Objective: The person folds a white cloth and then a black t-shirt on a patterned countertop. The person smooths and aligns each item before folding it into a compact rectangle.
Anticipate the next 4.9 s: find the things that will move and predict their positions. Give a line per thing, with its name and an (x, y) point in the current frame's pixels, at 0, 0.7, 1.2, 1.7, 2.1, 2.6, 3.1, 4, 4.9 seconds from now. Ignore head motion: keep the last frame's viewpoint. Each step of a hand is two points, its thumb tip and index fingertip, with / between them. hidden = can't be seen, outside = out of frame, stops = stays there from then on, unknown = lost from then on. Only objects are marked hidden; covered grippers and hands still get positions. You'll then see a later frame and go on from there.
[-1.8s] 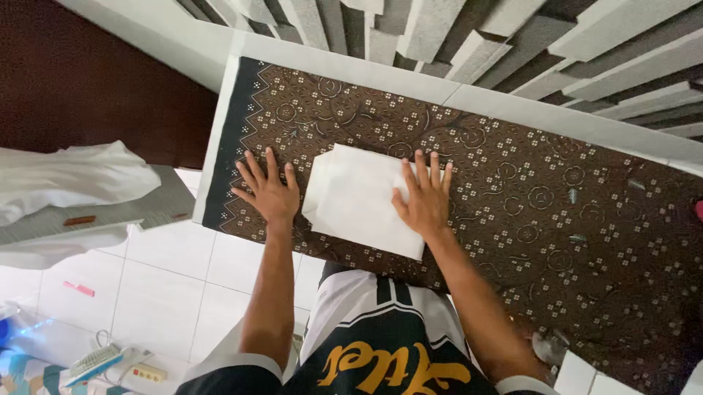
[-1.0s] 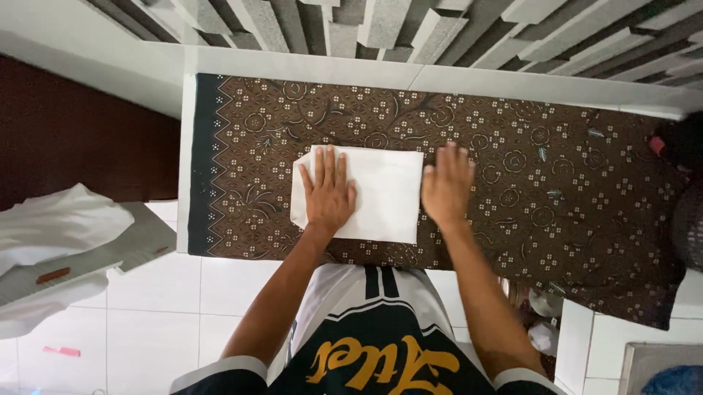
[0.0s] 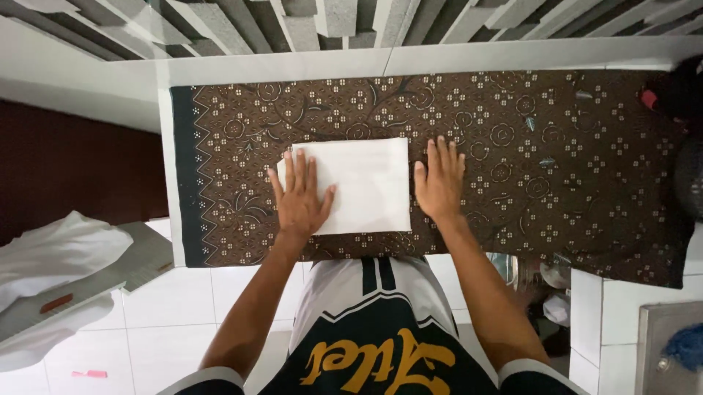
folded white cloth: (347, 187) (349, 188) (352, 185) (354, 192) (349, 158) (341, 153) (340, 153) (326, 151) (331, 149)
left hand: (334, 186)/(313, 158) (358, 205)/(341, 173) (381, 219)/(349, 195) (268, 169)/(324, 158) (313, 169)/(301, 159) (321, 226)/(320, 223) (312, 226)/(314, 229) (303, 171)/(272, 154) (294, 161)/(268, 151)
right hand: (418, 163)/(430, 140) (414, 196)/(421, 177) (391, 178)/(394, 177) (349, 248)/(361, 255) (374, 227)/(369, 225) (398, 195)/(400, 201) (397, 195)/(400, 204) (357, 134)/(370, 105) (345, 131)/(363, 98)

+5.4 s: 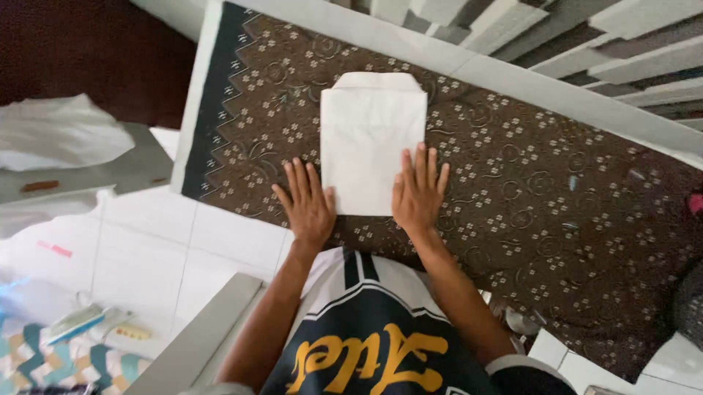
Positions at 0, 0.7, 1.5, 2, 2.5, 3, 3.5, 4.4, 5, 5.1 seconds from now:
folded white cloth: (372, 145) (373, 147) (375, 147) (362, 153) (355, 152) (320, 118) (281, 122) (242, 90) (260, 67) (260, 65)
left hand: (330, 188)/(311, 163) (330, 215)/(328, 213) (348, 212)/(337, 207) (368, 198)/(354, 199) (314, 209)/(313, 208) (249, 116)/(248, 121) (178, 34)/(235, 52) (145, 51)/(211, 56) (162, 41)/(210, 52) (186, 40)/(206, 42)
right hand: (399, 174)/(405, 148) (420, 217)/(423, 211) (417, 210)/(430, 215) (402, 206)/(403, 198) (403, 168)/(389, 155) (401, 126)/(367, 99) (389, 72)/(340, 54) (306, 163)/(310, 146) (328, 57)/(339, 52) (331, 62)/(345, 59)

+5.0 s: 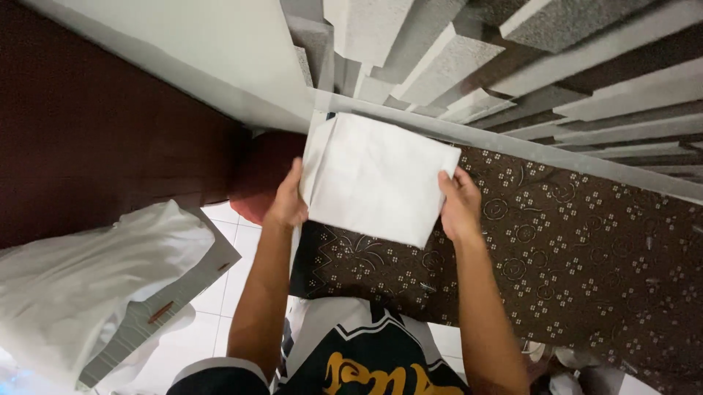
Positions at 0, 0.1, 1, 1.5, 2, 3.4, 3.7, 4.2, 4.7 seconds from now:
folded white cloth: (378, 179) (376, 177) (376, 177) (372, 174) (375, 178) (391, 184) (395, 184) (390, 180) (384, 165)
left hand: (298, 161)/(326, 162) (323, 163)/(329, 157) (340, 183)/(328, 170) (340, 179)/(326, 166) (344, 177)/(317, 153) (406, 197)/(389, 151) (399, 188)/(386, 150) (396, 195)/(389, 157) (331, 207)/(320, 204)
right hand: (444, 175)/(447, 166) (441, 175)/(445, 167) (438, 173)/(445, 165) (436, 171)/(442, 164) (438, 176)/(443, 173) (441, 180)/(462, 158) (451, 189)/(468, 168) (444, 212)/(456, 188) (424, 227)/(422, 217)

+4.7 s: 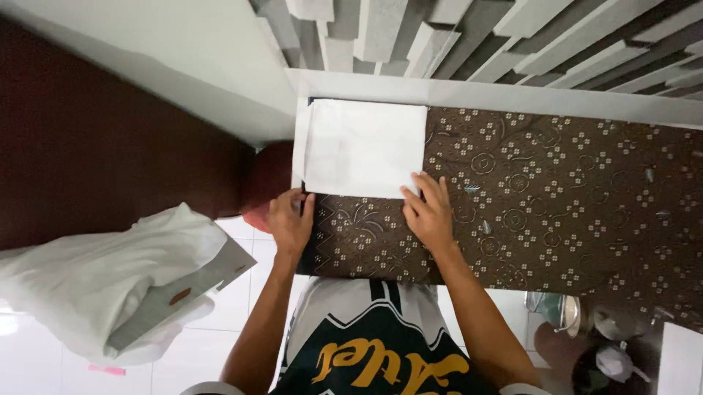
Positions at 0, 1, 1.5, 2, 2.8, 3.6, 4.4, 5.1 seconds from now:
folded white cloth: (361, 148) (362, 149) (349, 168) stops
left hand: (312, 193)/(301, 191) (349, 162)/(328, 134) (337, 212)/(314, 177) (347, 223)/(321, 186) (438, 259)/(436, 238) (538, 276)/(540, 249) (670, 322)/(681, 287) outside
right hand: (406, 201)/(400, 191) (384, 172)/(400, 143) (388, 187)/(404, 161) (411, 207)/(425, 182) (576, 239)/(595, 219) (691, 290)/outside outside outside

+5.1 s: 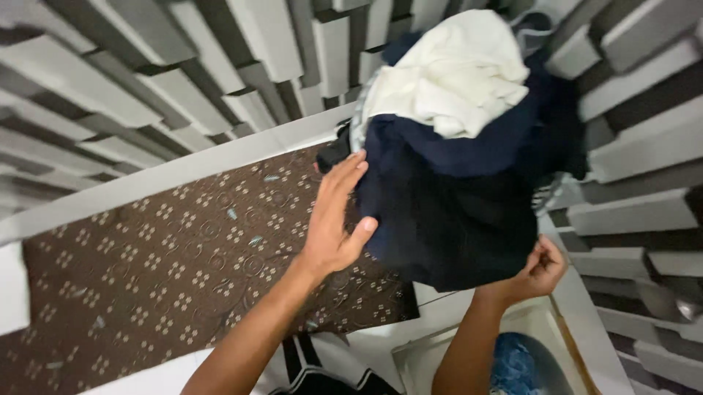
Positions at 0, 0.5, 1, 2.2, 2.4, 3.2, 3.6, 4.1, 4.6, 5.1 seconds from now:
black printed t-shirt: (456, 225) (456, 225) (456, 225) (458, 213) (429, 183) (84, 139) outside outside outside outside
left hand: (375, 220)/(365, 164) (404, 202)/(415, 156) (407, 204)/(412, 164) (433, 220)/(412, 177) (378, 153)/(385, 135) outside outside outside outside outside
right hand: (543, 249)/(541, 240) (455, 153)/(477, 106) (463, 120)/(458, 112) (495, 129)/(492, 152) (479, 92)/(469, 110) outside outside outside outside outside

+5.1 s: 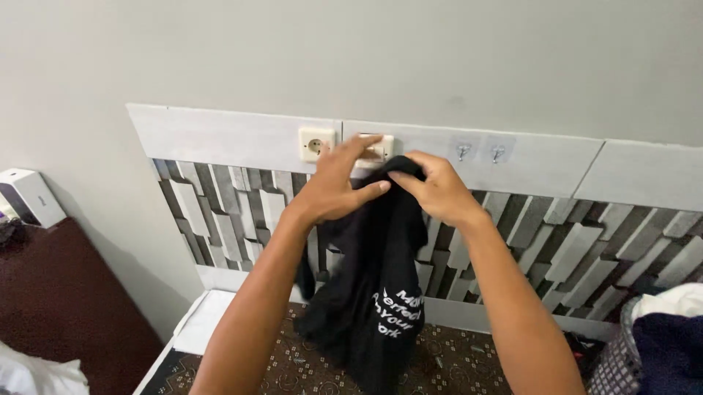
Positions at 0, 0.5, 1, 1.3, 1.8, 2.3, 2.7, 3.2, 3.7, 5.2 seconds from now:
black printed t-shirt: (373, 274) (354, 256) (379, 250) (413, 237) (402, 227) (376, 244) (409, 244) (435, 255) (552, 305) (441, 381)
left hand: (390, 188)/(384, 138) (344, 117)/(348, 126) (322, 122)/(329, 125) (319, 141)/(317, 138) (319, 136)/(314, 147) (310, 109)/(301, 109) (326, 149)/(313, 139) (338, 179)/(339, 170) (445, 184)/(468, 178) (355, 307)/(339, 294)
right hand: (389, 173)/(388, 170) (393, 248)/(387, 237) (454, 190)/(452, 175) (460, 152)/(464, 132) (494, 178)/(494, 179) (474, 213)/(462, 206) (518, 175)/(520, 186) (562, 208)/(559, 201) outside (488, 377)/(483, 368)

